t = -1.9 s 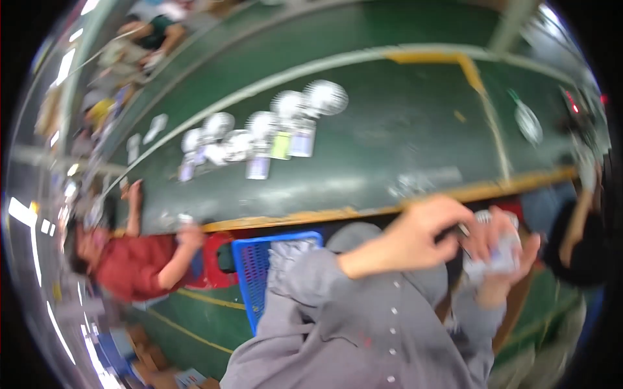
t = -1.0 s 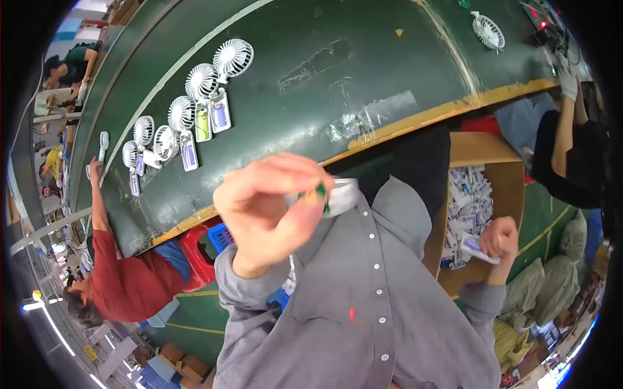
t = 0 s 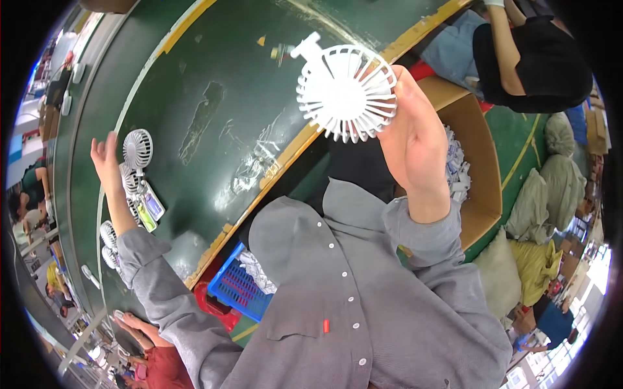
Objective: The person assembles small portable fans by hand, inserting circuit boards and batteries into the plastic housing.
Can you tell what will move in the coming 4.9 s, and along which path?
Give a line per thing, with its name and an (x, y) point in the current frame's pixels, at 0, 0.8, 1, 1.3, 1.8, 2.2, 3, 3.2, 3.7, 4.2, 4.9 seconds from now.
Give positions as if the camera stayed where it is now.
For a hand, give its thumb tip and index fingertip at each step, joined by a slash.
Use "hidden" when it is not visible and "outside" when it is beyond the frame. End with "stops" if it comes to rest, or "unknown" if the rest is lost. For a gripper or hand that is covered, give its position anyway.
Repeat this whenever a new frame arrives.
white fan head with circuit board: (347, 93) outside stops
white fan head with circuit board: (137, 149) (138, 144) (131, 134) (191, 154) (210, 170) (298, 214) (306, 253) (317, 253) (344, 255) (345, 266) (368, 67)
white fan handle with purple battery: (151, 203) (183, 150) (253, 166) (322, 189) (358, 255) (350, 236) (367, 263) (375, 263) (425, 263) hidden hidden
left hand: (114, 133)/(103, 132) (141, 145)/(127, 97) (106, 138)/(118, 62) (126, 162)/(161, 103) (175, 168)/(204, 139) (304, 210)/(280, 164) (332, 238)/(346, 232) (341, 248)/(350, 243) (296, 230)/(301, 226) (314, 234)/(308, 229) (147, 166)/(117, 157)
right hand: (409, 81)/(371, 73) (302, 39)/outside (251, 158)/(249, 152) (335, 145)/(304, 169) (344, 245)/(348, 259) (336, 197)/(336, 219) (352, 236)/(342, 249) (356, 242)/(348, 259) (443, 255)/(429, 263) (382, 197)/(370, 150) (422, 63)/(372, 42)

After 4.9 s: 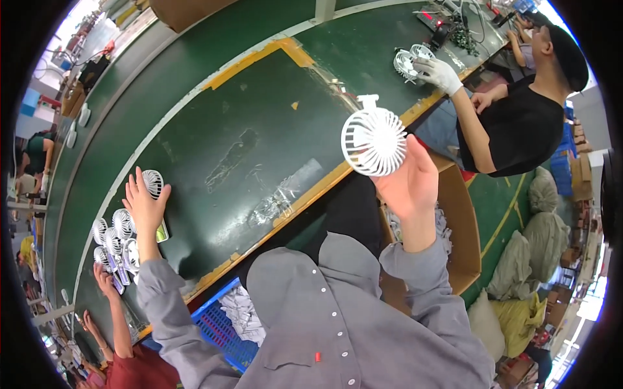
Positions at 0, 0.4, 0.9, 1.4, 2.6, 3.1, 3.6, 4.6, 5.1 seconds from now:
white fan head with circuit board: (374, 141) (377, 123) (369, 108) (372, 68) stops
white fan head with circuit board: (150, 185) (193, 170) (152, 162) (185, 214) (351, 204) (316, 284) (304, 245) hidden hidden
white fan handle with green battery: (162, 230) (189, 218) (220, 174) (256, 203) (365, 242) (378, 237) (369, 243) (365, 279) (374, 292)
left hand: (164, 186)/(139, 167) (203, 181)/(184, 146) (178, 176)/(144, 143) (248, 232)/(176, 174) (345, 229)/(343, 217) (340, 255)/(331, 248) (333, 240)/(323, 218) (319, 276)/(318, 267) (315, 268)/(309, 251)
right hand: (411, 140)/(379, 123) (415, 130)/(392, 105) (377, 122)/(373, 105) (291, 202)/(272, 151) (353, 229)/(341, 226) (379, 207)/(358, 232) (376, 235)/(353, 210) (318, 274)/(321, 278) (321, 265)/(328, 278)

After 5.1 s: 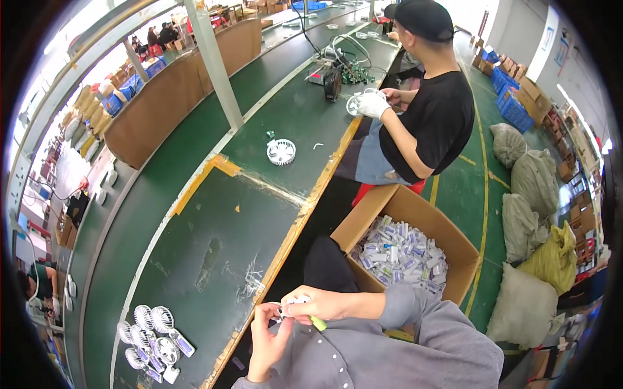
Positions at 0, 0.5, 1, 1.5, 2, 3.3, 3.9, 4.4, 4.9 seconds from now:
white fan head with circuit board: hidden hidden (304, 335) (256, 322) (274, 340) (272, 155) stops
white fan handle with green battery: (308, 312) (306, 318) (305, 321) (395, 257) (356, 304) hidden hidden hidden hidden
white fan head with circuit board: (162, 319) (162, 319) (162, 319) (162, 319) (162, 319) (173, 288) (237, 302) (256, 315) (259, 283)
white fan handle with purple battery: (182, 342) (182, 342) (182, 342) (182, 342) (182, 342) (198, 307) (317, 270) (324, 300) (316, 300)
left hand: (289, 319)/(278, 308) (281, 316)/(278, 308) (276, 318)/(274, 315) (249, 314)/(243, 310) (234, 288)/(228, 280) (193, 304)/(164, 274) (238, 310)/(209, 296) (300, 304)/(298, 296) (279, 301)/(273, 296)
right hand: (284, 312)/(295, 321) (280, 310)/(289, 319) (281, 320)/(291, 328) (391, 263)/(395, 259) (275, 319)/(260, 312) (255, 213)/(254, 188) (311, 271)/(298, 269) (323, 271)/(311, 288) (305, 299)/(304, 305)

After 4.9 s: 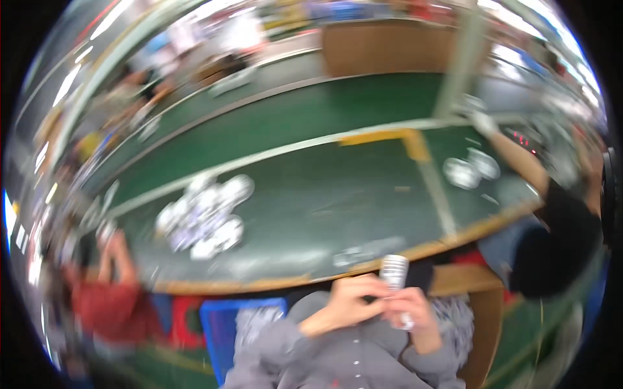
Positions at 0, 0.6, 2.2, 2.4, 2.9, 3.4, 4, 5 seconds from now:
white fan head with circuit board: (393, 271) (413, 287) (472, 196) (453, 180) (453, 180) hidden hidden hidden
white fan head with circuit board: (237, 189) (237, 189) (258, 204) (276, 210) (359, 236) (351, 245) (341, 256) (413, 217)
white fan handle with purple battery: hidden hidden (297, 243) (330, 238) (369, 280) (380, 340) (446, 350) hidden
left hand: (382, 294)/(382, 286) (386, 292)/(391, 284) (230, 200)/(262, 187) (230, 199)/(285, 183) (349, 251)/(342, 215) (369, 306)/(377, 300) (319, 264)/(317, 249) (215, 211)/(193, 204)
right hand: (398, 310)/(390, 313) (423, 330)/(446, 313) (476, 204)/(473, 206) (425, 201)/(426, 183) (376, 248)/(365, 261) (378, 308)/(375, 326) (447, 346)/(447, 347) (433, 228)/(433, 216)

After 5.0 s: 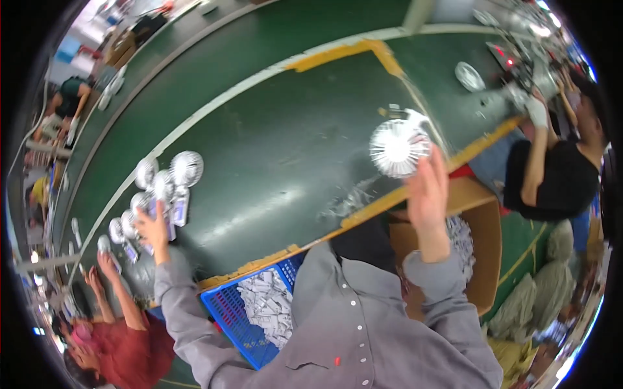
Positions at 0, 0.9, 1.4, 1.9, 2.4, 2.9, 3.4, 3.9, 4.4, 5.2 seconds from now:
white fan head with circuit board: (399, 147) (468, 79) stops
white fan head with circuit board: (186, 168) (288, 152) (246, 227) (395, 305) (404, 288) (376, 283) (430, 164) (446, 89) (451, 76) (451, 76)
white fan handle with purple battery: (179, 207) (291, 234) (361, 246) (407, 302) (446, 333) hidden hidden hidden hidden hidden
white fan head with circuit board: hidden (241, 150) (241, 150) (241, 150) (241, 150) (241, 150) (241, 150) (257, 162) (311, 237) (290, 248)
white fan handle with purple battery: hidden (224, 194) (224, 194) (224, 194) (224, 194) (224, 194) (224, 194) (288, 200) (355, 206) (458, 239)
left hand: (162, 200)/(139, 203) (296, 169)/(283, 117) (313, 247)/(222, 161) (398, 290)/(413, 280) (339, 237)/(339, 227) (325, 257)/(337, 236) (243, 166)/(217, 135) (262, 180)/(264, 137) (335, 295)/(273, 197) (292, 279)/(265, 238)
right hand: (427, 158)/(422, 140) (342, 210)/(341, 187) (375, 244)/(368, 257) (406, 296)/(399, 308) (454, 315)/(444, 317) (420, 254)/(392, 238) (470, 179)/(445, 155) (441, 101)/(444, 94) (340, 262)/(338, 231) (456, 315)/(448, 294)

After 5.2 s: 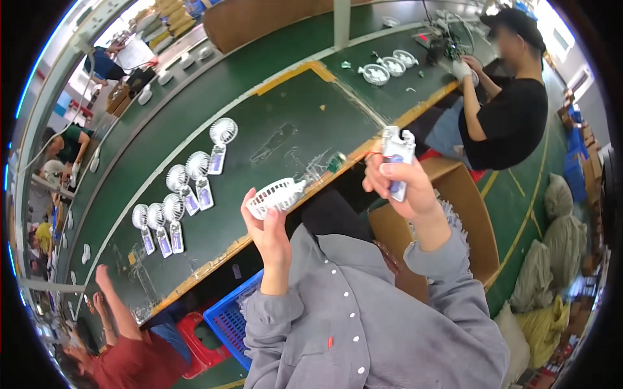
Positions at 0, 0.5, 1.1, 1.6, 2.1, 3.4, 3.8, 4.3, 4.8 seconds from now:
white fan head with circuit board: (274, 197) (292, 191) (312, 184) (309, 237) (272, 203) (357, 104) (374, 76) stops
white fan handle with purple battery: (397, 162) (404, 205) (363, 230) (383, 244) hidden hidden hidden hidden hidden
white fan head with circuit board: (223, 131) (223, 131) (223, 131) (223, 131) (223, 131) (227, 129) (249, 127) (279, 133) (243, 130)
white fan handle with purple battery: (216, 160) (216, 160) (216, 160) (216, 160) (216, 160) (219, 159) (231, 152) (279, 146) (399, 140)
left hand: (276, 207)/(255, 188) (358, 198)/(367, 179) (331, 204)/(336, 192) (325, 229)/(330, 219) (247, 190)/(247, 170) (234, 135)/(217, 114) (234, 128)/(222, 104) (287, 148)/(280, 116) (216, 117)/(224, 89)
right hand: (387, 169)/(376, 162) (431, 165)/(384, 206) (346, 207)/(339, 212) (369, 232)/(374, 244) (439, 232)/(441, 229) (376, 95)/(355, 98) (370, 87)/(381, 85) (326, 158)/(331, 142) (383, 144)/(367, 141)

